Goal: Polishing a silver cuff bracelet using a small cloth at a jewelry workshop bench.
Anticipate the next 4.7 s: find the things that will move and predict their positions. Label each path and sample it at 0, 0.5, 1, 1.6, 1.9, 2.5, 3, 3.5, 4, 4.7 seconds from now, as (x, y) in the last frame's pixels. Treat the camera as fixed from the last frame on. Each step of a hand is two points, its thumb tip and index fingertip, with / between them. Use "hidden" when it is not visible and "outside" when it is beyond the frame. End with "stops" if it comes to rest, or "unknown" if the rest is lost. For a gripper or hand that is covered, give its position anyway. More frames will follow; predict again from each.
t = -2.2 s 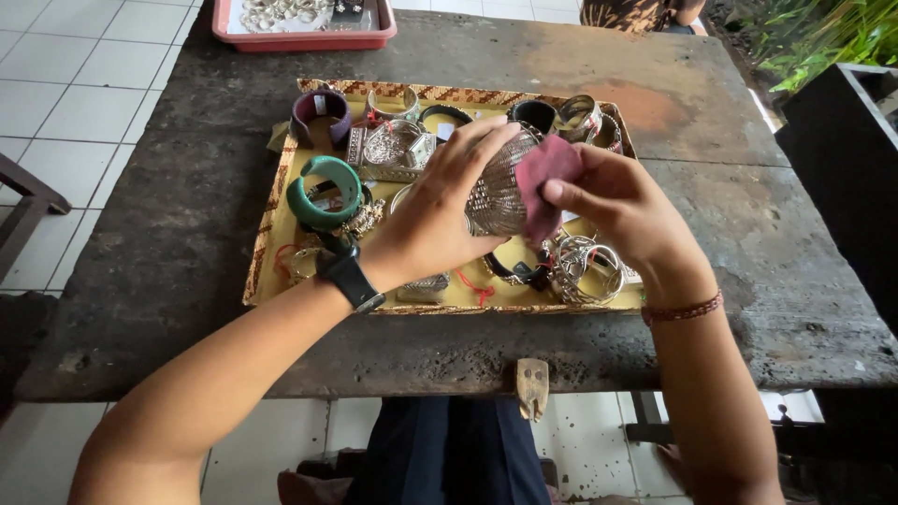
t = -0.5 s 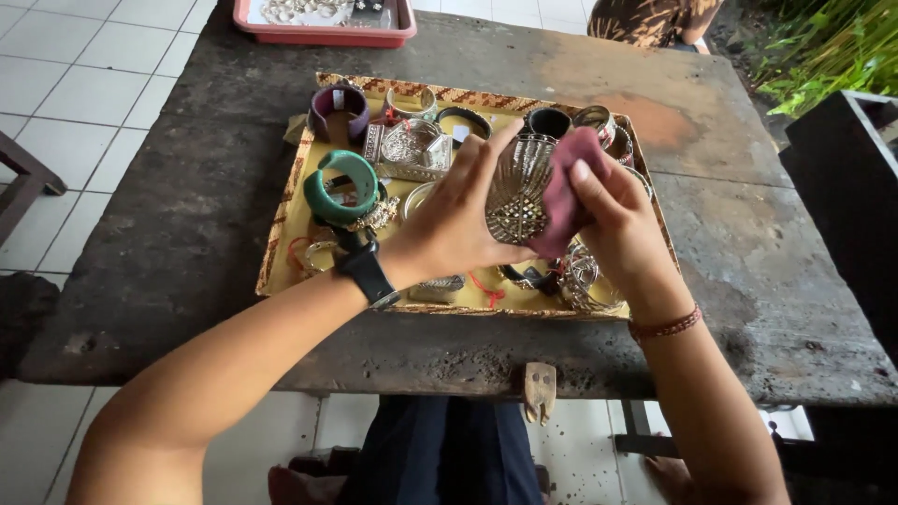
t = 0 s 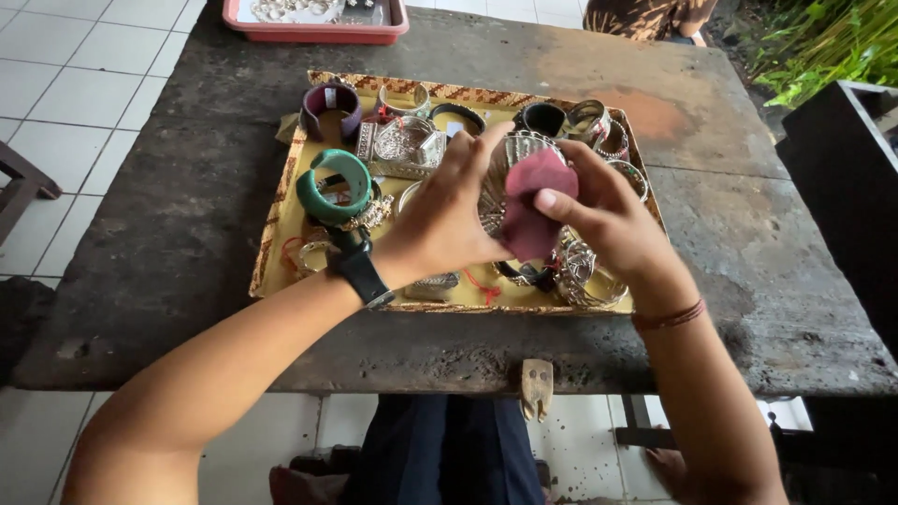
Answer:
maroon polishing cloth: (537, 201) (551, 191) (550, 190) (556, 198) (572, 194) (584, 175) (624, 169) (575, 194) (567, 200) (554, 215)
left hand: (532, 256)/(508, 124) (524, 263)/(515, 136) (529, 265)/(519, 142) (532, 264)/(523, 133) (530, 261)/(521, 129) (531, 253)/(516, 132) (532, 248)/(498, 124) (530, 239)/(511, 119) (531, 242)/(496, 148) (525, 237)/(488, 122)
right hand: (540, 198)/(541, 154) (562, 165)/(536, 155) (556, 187)/(534, 176) (564, 186)/(542, 181) (576, 174)/(547, 165) (607, 143)/(573, 137) (623, 175)/(608, 158) (568, 194)/(571, 183) (555, 202)/(563, 182) (553, 201)/(548, 218)

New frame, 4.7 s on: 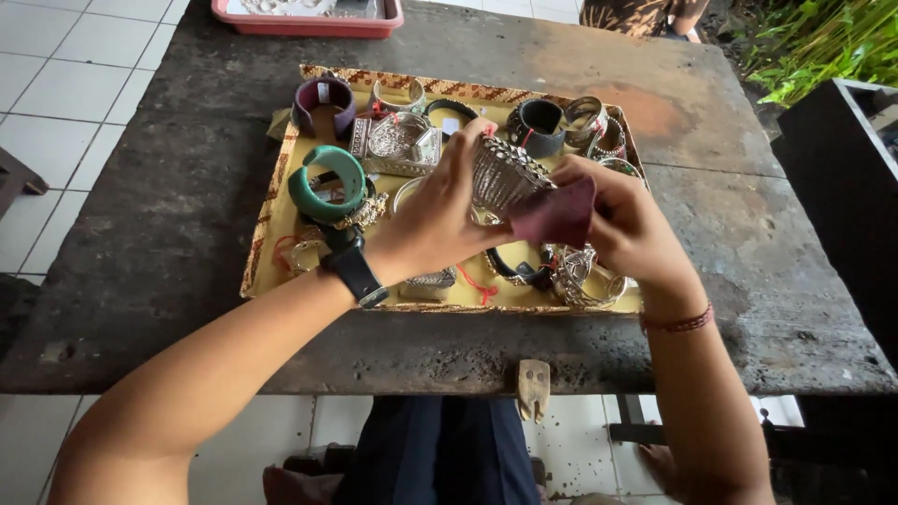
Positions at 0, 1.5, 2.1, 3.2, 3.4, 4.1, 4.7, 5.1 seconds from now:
maroon polishing cloth: (554, 213) (519, 235) (531, 221) (537, 239) (551, 204) (547, 202) (550, 217) (544, 204)
left hand: (524, 234)/(488, 117) (502, 224)/(489, 130) (525, 227)/(494, 134) (535, 239)/(496, 121) (534, 238)/(501, 131) (532, 243)/(507, 150) (531, 237)/(487, 115) (527, 238)/(487, 120)
right hand: (554, 198)/(549, 216) (525, 224)/(539, 206) (531, 215)/(537, 205) (546, 225)/(529, 167) (556, 193)/(548, 193) (549, 193)/(566, 214) (545, 208)/(561, 206) (543, 192)/(563, 214)

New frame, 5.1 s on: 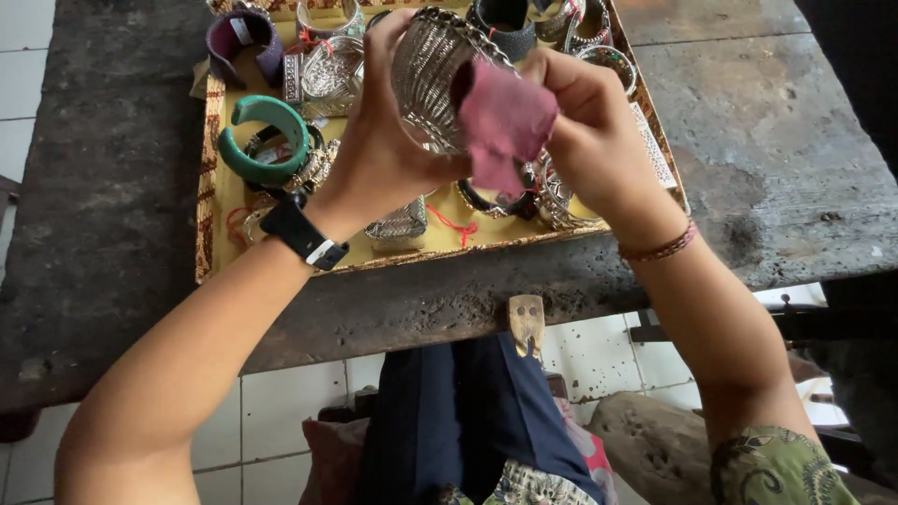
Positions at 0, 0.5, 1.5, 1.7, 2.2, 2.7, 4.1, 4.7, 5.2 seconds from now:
woven silver bowl: (449, 81) (448, 73) (448, 84) (451, 91) (453, 97) (453, 91) (477, 126) (473, 85) (472, 90)
maroon polishing cloth: (504, 119) (645, 15) (538, 109) (526, 119) (521, 128) (530, 121) (513, 126) (535, 105) (535, 134)
left hand: (496, 163)/(416, 23) (487, 151)/(403, 12) (496, 172)/(397, 7) (508, 179)/(418, 13) (513, 182)/(429, 15) (495, 164)/(424, 14) (507, 207)/(448, 26) (496, 174)/(440, 17) (498, 178)/(421, 11)
right hand: (500, 104)/(527, 128) (616, 58)/outside (518, 117)/(515, 121) (503, 131)/(513, 132) (506, 137)/(511, 140) (508, 134)/(512, 123) (499, 97)/(493, 134) (525, 102)/(528, 107) (525, 142)/(526, 129)

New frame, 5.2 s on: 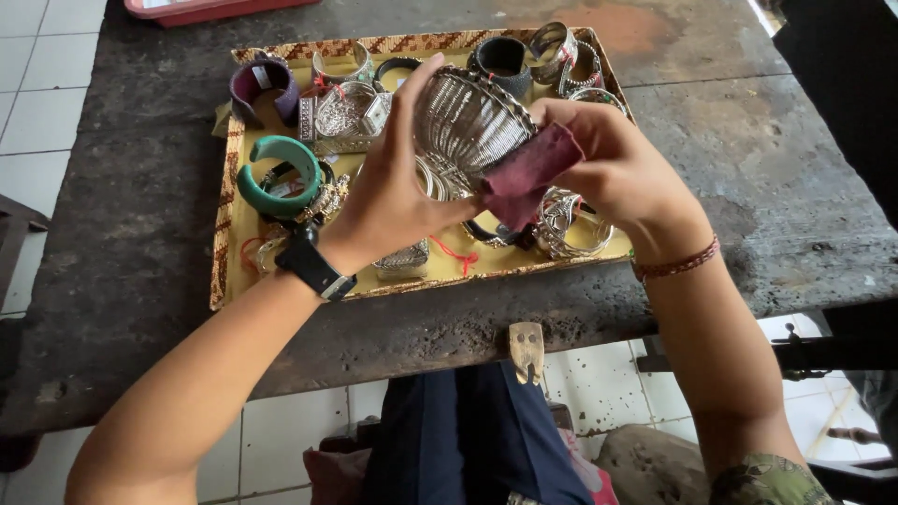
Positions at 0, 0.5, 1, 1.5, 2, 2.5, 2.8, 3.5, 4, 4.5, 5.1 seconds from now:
maroon polishing cloth: (530, 173) (532, 183) (518, 175) (504, 184) (527, 167) (517, 172) (505, 182) (515, 166) (505, 175) (524, 168) (523, 164)
left hand: (497, 211)/(427, 66) (497, 205)/(433, 67) (501, 228)/(449, 81) (501, 224)/(448, 71) (498, 210)/(435, 67) (497, 205)/(429, 70) (499, 216)/(441, 75) (493, 205)/(437, 75) (494, 205)/(433, 72) (497, 206)/(432, 75) (493, 213)/(442, 66)
right hand: (522, 179)/(522, 168) (530, 199)/(509, 165) (518, 172)/(523, 182) (506, 193)/(495, 154) (527, 174)/(518, 155) (530, 179)/(526, 154) (502, 177)/(523, 169) (514, 151)/(534, 170) (501, 169)/(522, 165) (528, 172)/(517, 164) (517, 153)/(499, 157)

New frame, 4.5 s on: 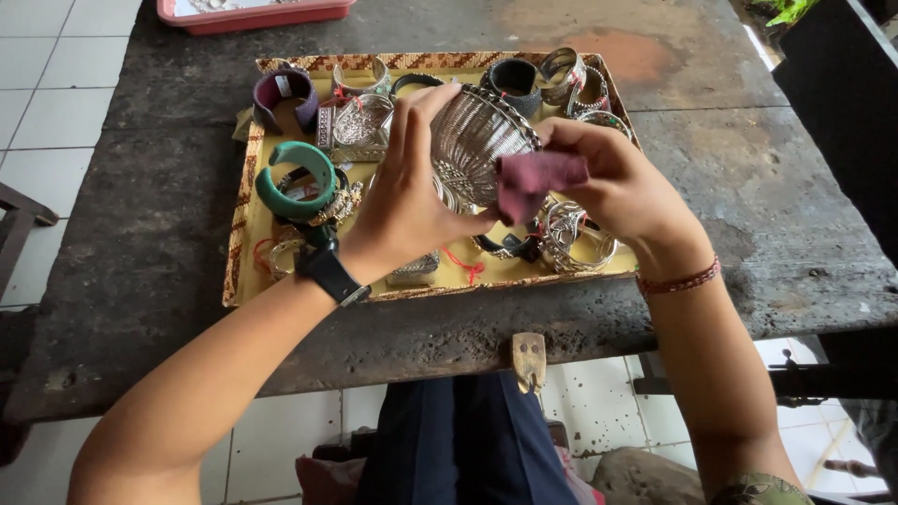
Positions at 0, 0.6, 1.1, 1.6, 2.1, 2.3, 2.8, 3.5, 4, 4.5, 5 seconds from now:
woven silver bowl: (483, 149) (486, 154) (483, 154) (467, 129) (466, 127) (472, 135) (480, 139) (481, 147) (480, 149) (485, 154) (484, 157)
maroon polishing cloth: (535, 181) (534, 178) (532, 165) (563, 127) (528, 166) (526, 177) (545, 184) (523, 184) stops
left hand: (506, 217)/(451, 91) (502, 224)/(462, 82) (502, 222)/(466, 88) (491, 190)/(429, 73) (494, 192)/(431, 76) (501, 201)/(436, 75) (501, 213)/(446, 79) (504, 215)/(450, 81) (505, 211)/(452, 82) (505, 220)/(458, 85) (501, 223)/(457, 87)
right hand: (538, 186)/(528, 177) (528, 167)/(511, 170) (543, 135)/(513, 130) (597, 104)/(574, 82) (521, 167)/(521, 143) (513, 181)/(532, 167) (535, 175)/(521, 176) (505, 191)/(515, 179) (510, 194)/(511, 180) (514, 193)/(502, 177) (518, 191)/(505, 184)

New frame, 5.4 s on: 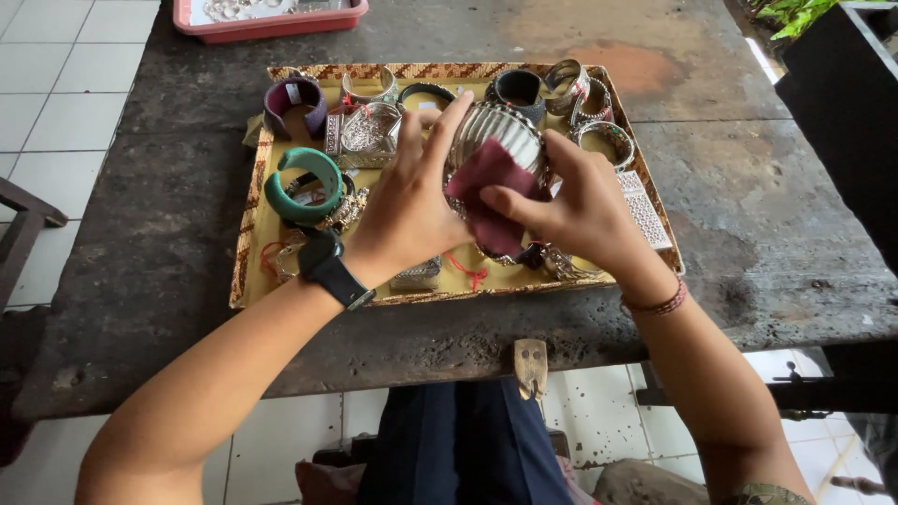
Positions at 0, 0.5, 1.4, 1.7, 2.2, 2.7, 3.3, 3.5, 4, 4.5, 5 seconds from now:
maroon polishing cloth: (492, 194) (506, 187) (499, 173) (514, 174) (512, 174) (499, 176) (496, 190) (516, 178) (508, 177) (504, 200) (519, 200)
left hand: (495, 220)/(464, 99) (511, 238)/(466, 103) (514, 235)/(476, 113) (511, 237)/(469, 109) (509, 241)/(472, 110) (507, 239)/(474, 114) (509, 234)/(476, 118) (506, 244)/(475, 114) (504, 241)/(484, 117) (498, 236)/(468, 111) (505, 244)/(467, 111)
right hand: (485, 196)/(522, 177) (501, 197)/(504, 161) (493, 174)/(530, 188) (519, 191)/(503, 185) (518, 179)/(511, 183) (501, 180)/(537, 194) (496, 197)/(538, 196) (518, 171)/(559, 194) (508, 171)/(553, 202) (504, 219)/(518, 189) (514, 209)/(521, 196)

